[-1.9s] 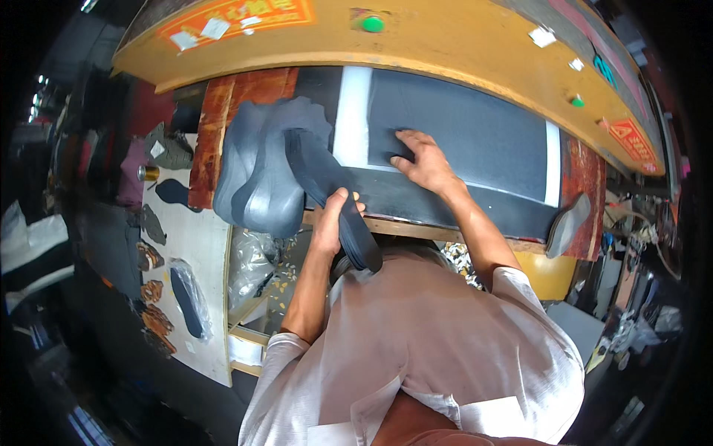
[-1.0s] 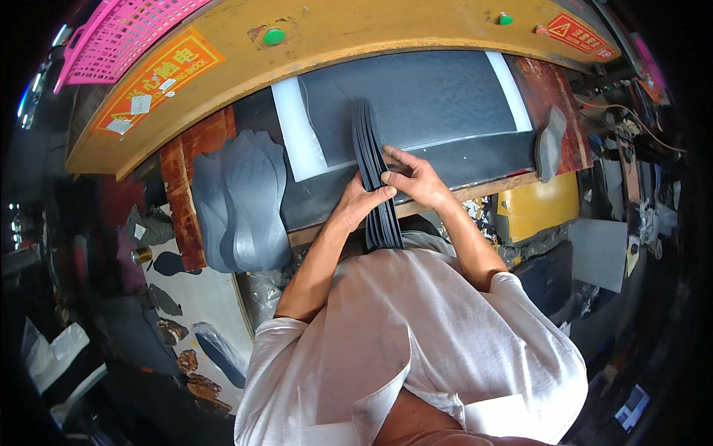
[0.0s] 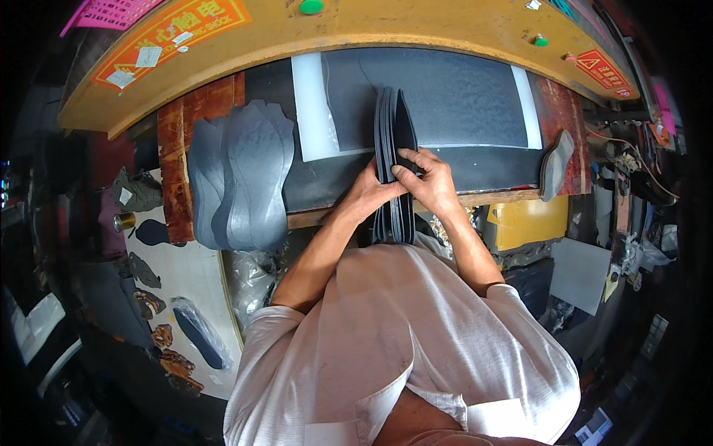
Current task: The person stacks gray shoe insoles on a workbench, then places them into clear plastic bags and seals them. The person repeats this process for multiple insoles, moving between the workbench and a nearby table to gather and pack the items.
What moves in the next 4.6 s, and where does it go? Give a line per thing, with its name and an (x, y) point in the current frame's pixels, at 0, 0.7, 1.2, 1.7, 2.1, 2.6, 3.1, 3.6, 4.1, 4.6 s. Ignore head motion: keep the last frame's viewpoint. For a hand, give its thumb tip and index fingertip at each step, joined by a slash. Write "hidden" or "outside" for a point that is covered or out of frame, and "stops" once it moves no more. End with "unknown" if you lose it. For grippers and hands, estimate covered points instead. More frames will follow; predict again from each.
stack of gray insoles: (393, 165) (398, 165) (395, 165) (404, 165) (404, 165) (409, 163) (406, 163) (403, 161) (408, 163) (409, 163)
left hand: (412, 181)/(402, 157) (413, 183)/(404, 155) (411, 181)/(402, 155) (422, 197)/(397, 146) (420, 195)/(399, 145) (320, 166)/(285, 153) (281, 181)/(252, 162) (320, 175)/(307, 161) (289, 171)/(247, 164) (270, 179)/(240, 168)
right hand: (399, 170)/(402, 151) (399, 170)/(405, 153) (395, 170)/(401, 147) (400, 171)/(414, 148) (402, 171)/(414, 147) (433, 165)/(433, 127) (427, 164)/(427, 129) (425, 164)/(426, 132) (420, 155)/(436, 128) (420, 156)/(435, 127)

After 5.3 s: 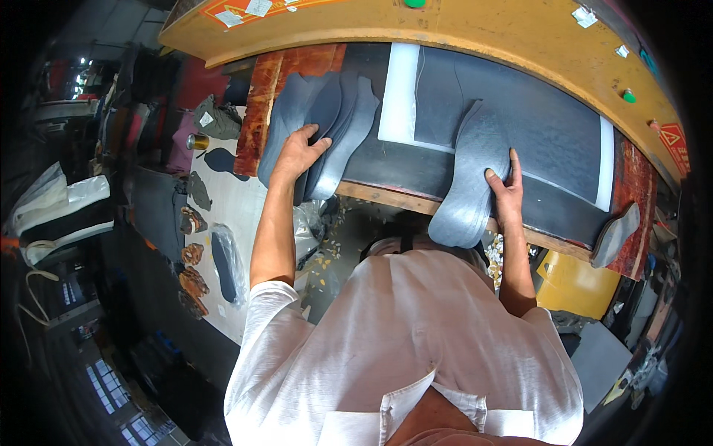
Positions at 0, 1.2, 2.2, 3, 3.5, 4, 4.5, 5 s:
single gray insole: hidden hidden (325, 131) (320, 134) (459, 170) hidden hidden hidden
left hand: (329, 141)/(315, 126) (494, 222)/(486, 179) (337, 143)/(315, 121) (314, 133)/(304, 104) (477, 189)/(457, 150) (330, 138)/(310, 123) (335, 137)/(304, 115) (339, 136)/(322, 122)
right hand: (488, 171)/(510, 150) (503, 169)/(512, 154) (486, 173)/(509, 150) (485, 172)/(508, 147) (488, 167)/(506, 149) (477, 170)/(507, 150) stops

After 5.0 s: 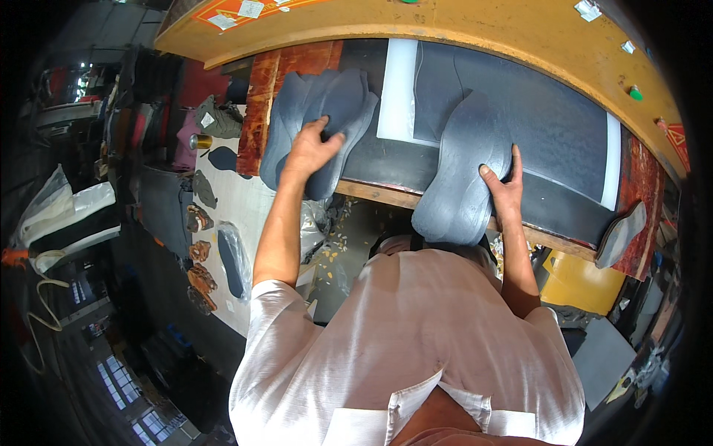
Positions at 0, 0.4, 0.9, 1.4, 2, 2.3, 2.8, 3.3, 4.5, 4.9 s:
single gray insole: (332, 129) (322, 130) (450, 158) hidden hidden hidden hidden hidden hidden hidden
single gray insole: hidden hidden hidden hidden (334, 131) (333, 128) (329, 127) (455, 160) hidden hidden
single gray insole: hidden hidden hidden hidden hidden hidden hidden hidden (323, 124) (460, 168)
left hand: (338, 135)/(322, 121) (318, 125)/(314, 125) (459, 173)/(456, 165) (370, 152)/(341, 133) (349, 152)/(329, 134) (339, 147)/(323, 126) (337, 146)/(326, 123) (462, 173)/(449, 164) (334, 132)/(324, 128) (430, 182)/(423, 177)
right hand: (481, 167)/(513, 146) (481, 167)/(511, 145) (478, 165)/(507, 142) (484, 165)/(512, 145) (491, 164)/(515, 150) (489, 164)/(513, 149) (485, 162)/(509, 145) (487, 161)/(505, 143) (505, 158)/(515, 146) (502, 158)/(510, 144)

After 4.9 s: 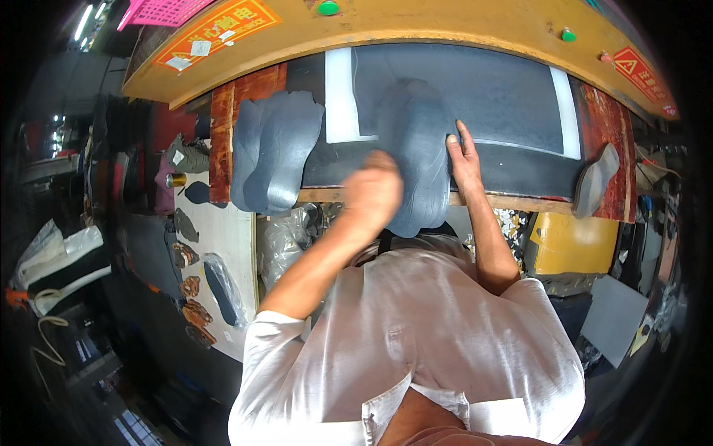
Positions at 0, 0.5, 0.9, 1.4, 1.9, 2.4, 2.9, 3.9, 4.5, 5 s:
single gray insole: hidden (290, 144) (274, 141) (281, 146) (281, 143) (401, 150) hidden hidden hidden hidden
left hand: (384, 173)/(376, 171) (311, 159)/(292, 144) (283, 163)/(278, 150) (265, 164)/(265, 152) (271, 161)/(270, 153) (403, 178)/(388, 170) (280, 163)/(263, 154) (282, 141)/(271, 130) (302, 166)/(276, 150) (301, 170)/(281, 152)

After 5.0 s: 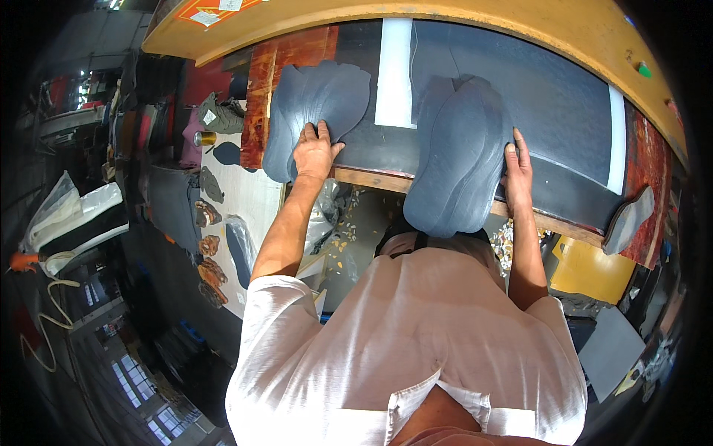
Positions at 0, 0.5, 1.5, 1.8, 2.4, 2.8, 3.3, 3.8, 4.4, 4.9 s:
stack of gray insoles: (459, 158) (457, 156) (457, 157) (457, 157) (456, 157) (455, 155) (462, 155) (479, 144) (483, 136) (518, 69)
single gray insole: (325, 120) (312, 105) hidden hidden hidden hidden hidden hidden hidden hidden
left hand: (341, 146)/(322, 124) (315, 120)/(309, 121) (329, 132)/(317, 120) (331, 139)/(316, 122) (326, 141)/(313, 122) (318, 127)/(311, 109) (458, 174)/(421, 131) (471, 155)/(436, 118) (496, 181)/(467, 135) (517, 128)/(509, 93)
right hand: (510, 143)/(515, 131) (506, 143)/(511, 131) (509, 145)/(513, 131) (508, 144)/(513, 132) (507, 144)/(511, 129) (502, 144)/(506, 129) (499, 155)/(491, 147) (482, 158)/(485, 135) (469, 134)/(523, 118) (539, 144)/(553, 68)

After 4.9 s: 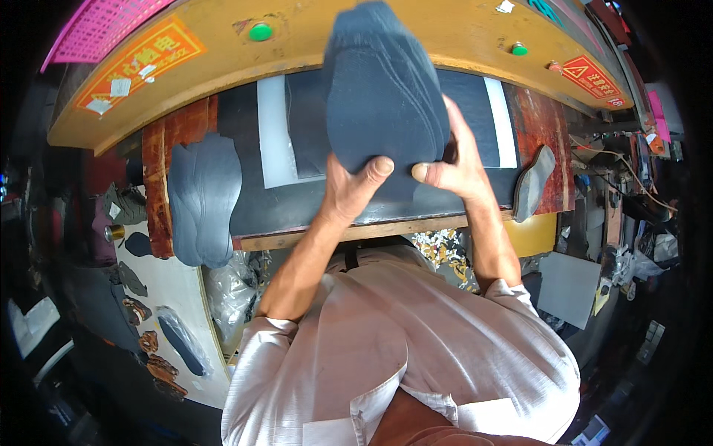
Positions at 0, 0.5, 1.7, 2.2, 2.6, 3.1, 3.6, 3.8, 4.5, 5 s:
stack of gray insoles: (385, 106) (417, 85) (359, 192) (264, 315) (235, 334) (197, 350) (230, 345) (230, 347) (187, 349) (186, 343)
left hand: (393, 165)/(381, 129) (437, 126)/(372, 64) (370, 213)/(348, 166) (260, 339)/(267, 324) (247, 372)/(250, 357) (205, 385)/(209, 375) (225, 367)/(233, 359) (222, 367)/(230, 359) (196, 378)/(201, 370) (202, 379)/(207, 374)
right hand: (417, 170)/(420, 91) (427, 112)/(442, 62) (462, 132)/(412, 120) (238, 291)/(239, 275) (205, 315)/(210, 303) (172, 326)/(182, 317) (209, 327)/(222, 317) (212, 330)/(227, 317) (163, 333)/(174, 317) (153, 301)/(162, 289)

